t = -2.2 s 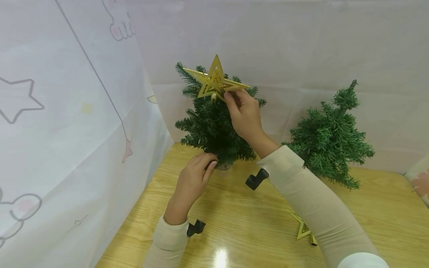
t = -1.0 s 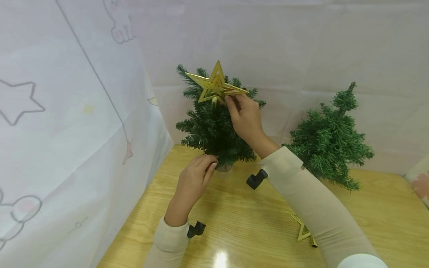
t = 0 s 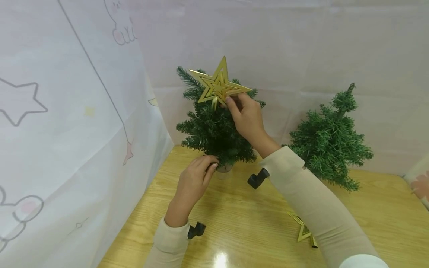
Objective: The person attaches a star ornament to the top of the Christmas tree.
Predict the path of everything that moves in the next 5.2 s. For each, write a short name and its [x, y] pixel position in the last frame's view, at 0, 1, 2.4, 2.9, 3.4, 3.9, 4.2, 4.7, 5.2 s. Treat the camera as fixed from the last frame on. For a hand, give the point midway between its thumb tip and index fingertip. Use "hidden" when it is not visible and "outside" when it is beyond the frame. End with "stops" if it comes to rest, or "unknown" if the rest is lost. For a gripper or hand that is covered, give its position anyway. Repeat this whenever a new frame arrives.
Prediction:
right hand: [220, 98] [218, 96] [218, 94] [220, 92] [221, 89] stops

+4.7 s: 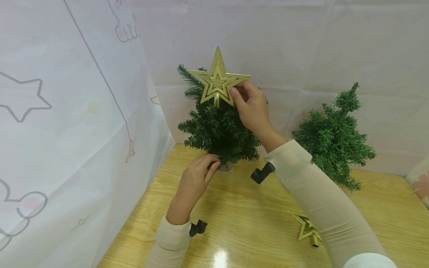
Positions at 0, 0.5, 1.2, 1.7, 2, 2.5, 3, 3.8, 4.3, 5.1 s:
left hand: [215, 164] [215, 163] [215, 163] [216, 161] [216, 159] [216, 155] [217, 153] [254, 169] [268, 172] [274, 169]
right hand: [224, 88] [226, 89] [226, 89] [228, 92] [232, 93] [241, 102] [254, 114] [296, 136] [306, 152] [316, 162]

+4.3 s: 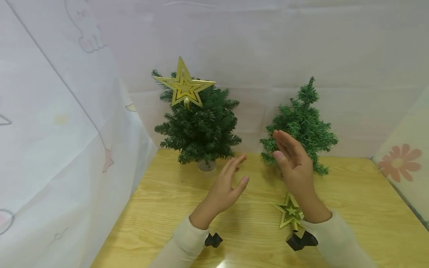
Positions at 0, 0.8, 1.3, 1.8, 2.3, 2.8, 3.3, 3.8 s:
left hand: [242, 166] [248, 163] [254, 161] [258, 160] [261, 161] [263, 161] [268, 161] [274, 156]
right hand: [272, 143] [283, 152] [293, 153] [296, 153] [297, 154] [299, 156] [303, 156] [312, 154]

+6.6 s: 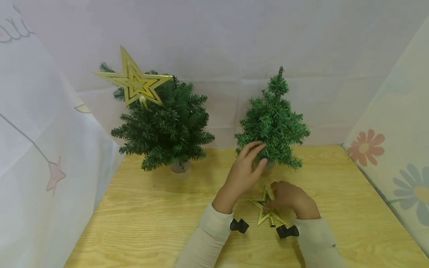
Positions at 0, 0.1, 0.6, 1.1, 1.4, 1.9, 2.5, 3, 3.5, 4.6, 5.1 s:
gold star tree topper: [268, 206] [268, 206] [268, 206] [268, 206] [268, 205] [267, 205] [266, 204] [264, 200] [263, 198] [263, 195] [263, 194]
right hand: [262, 197] [262, 196] [260, 198] [258, 197] [258, 196] [258, 192] [258, 195] [257, 192] [256, 189] stops

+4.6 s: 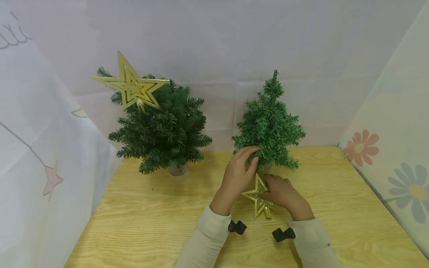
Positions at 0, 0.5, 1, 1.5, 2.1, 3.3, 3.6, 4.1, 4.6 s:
gold star tree topper: [260, 196] [260, 195] [260, 194] [260, 193] [260, 189] [260, 190] [261, 190] [264, 187] [271, 183]
right hand: [255, 191] [254, 189] [255, 187] [255, 188] [256, 187] [257, 182] [258, 183] [262, 188] [269, 181]

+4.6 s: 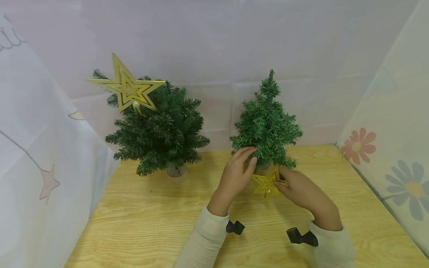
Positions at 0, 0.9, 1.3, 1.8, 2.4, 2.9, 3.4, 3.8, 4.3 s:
gold star tree topper: [269, 183] [283, 175] [284, 172] [283, 168] [283, 163] [282, 161] [284, 158] [287, 155] [291, 151]
right hand: [267, 181] [283, 177] [283, 173] [284, 172] [287, 167] [286, 163] [289, 160] [294, 158] [300, 154]

